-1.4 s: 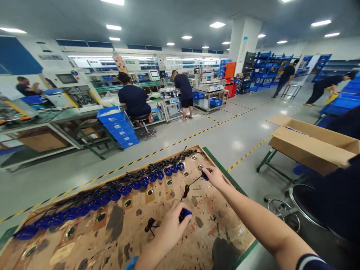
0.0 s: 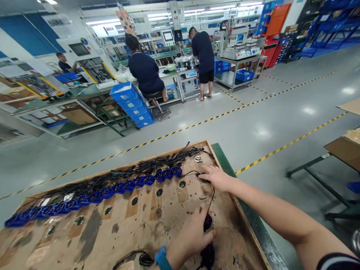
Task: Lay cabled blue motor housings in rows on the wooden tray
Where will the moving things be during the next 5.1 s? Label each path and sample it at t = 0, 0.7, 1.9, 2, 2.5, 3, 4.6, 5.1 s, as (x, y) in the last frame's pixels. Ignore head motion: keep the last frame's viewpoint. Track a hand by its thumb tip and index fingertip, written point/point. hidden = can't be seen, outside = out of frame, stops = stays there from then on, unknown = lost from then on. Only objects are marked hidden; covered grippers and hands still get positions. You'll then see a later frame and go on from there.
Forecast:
blue motor housing with black cable: (208, 222) (188, 177) (187, 170) stops
blue motor housing with black cable: (208, 255) (208, 255) (208, 255) (208, 262) outside outside hidden hidden
left hand: (210, 229)/(209, 207) (191, 180)/(186, 176) (174, 241)/(173, 255) outside unknown
right hand: (212, 181)/(201, 179) (190, 153)/(194, 154) (209, 244)/(193, 223) outside/(199, 256) (164, 259)/(146, 267) (185, 207)/(186, 204) unknown

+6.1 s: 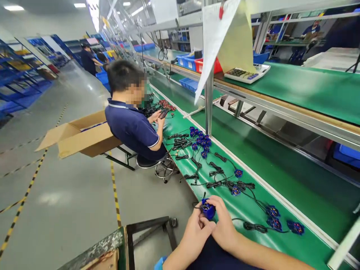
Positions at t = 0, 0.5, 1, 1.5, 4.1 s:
blue motor housing with black cable: (208, 210) outside hidden outside hidden
left hand: (214, 223)/(209, 204) outside unknown
right hand: (206, 217)/(207, 204) (172, 262)/(165, 232) outside outside unknown

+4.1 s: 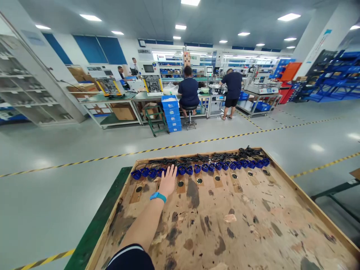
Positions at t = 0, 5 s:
left hand: (167, 179)/(174, 168) outside

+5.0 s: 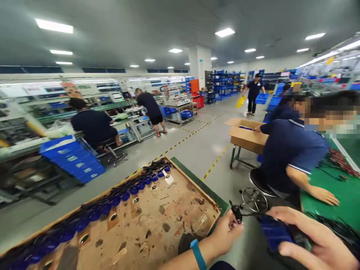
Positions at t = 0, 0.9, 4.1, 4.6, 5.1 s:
blue motor housing with black cable: (276, 233) (165, 166) hidden hidden hidden
left hand: (247, 231)/(241, 214) (143, 171)/(143, 172) unknown
right hand: (280, 246)/(274, 218) (167, 166)/(168, 164) unknown

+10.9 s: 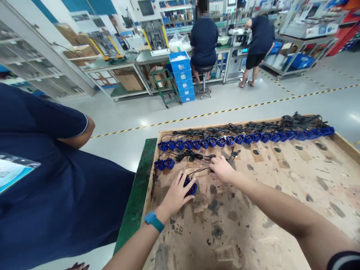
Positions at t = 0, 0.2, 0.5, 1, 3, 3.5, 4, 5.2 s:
pair of cabled blue motor housings: (190, 185) (191, 181) (192, 172) (183, 166) hidden hidden hidden hidden
left hand: (191, 196)/(194, 179) (195, 185)/(192, 172) (188, 177)/(186, 163) (177, 170)/(176, 161) unknown
right hand: (210, 174)/(211, 168) (202, 163)/(204, 160) (194, 175)/(193, 163) (187, 173)/(188, 171) outside unknown

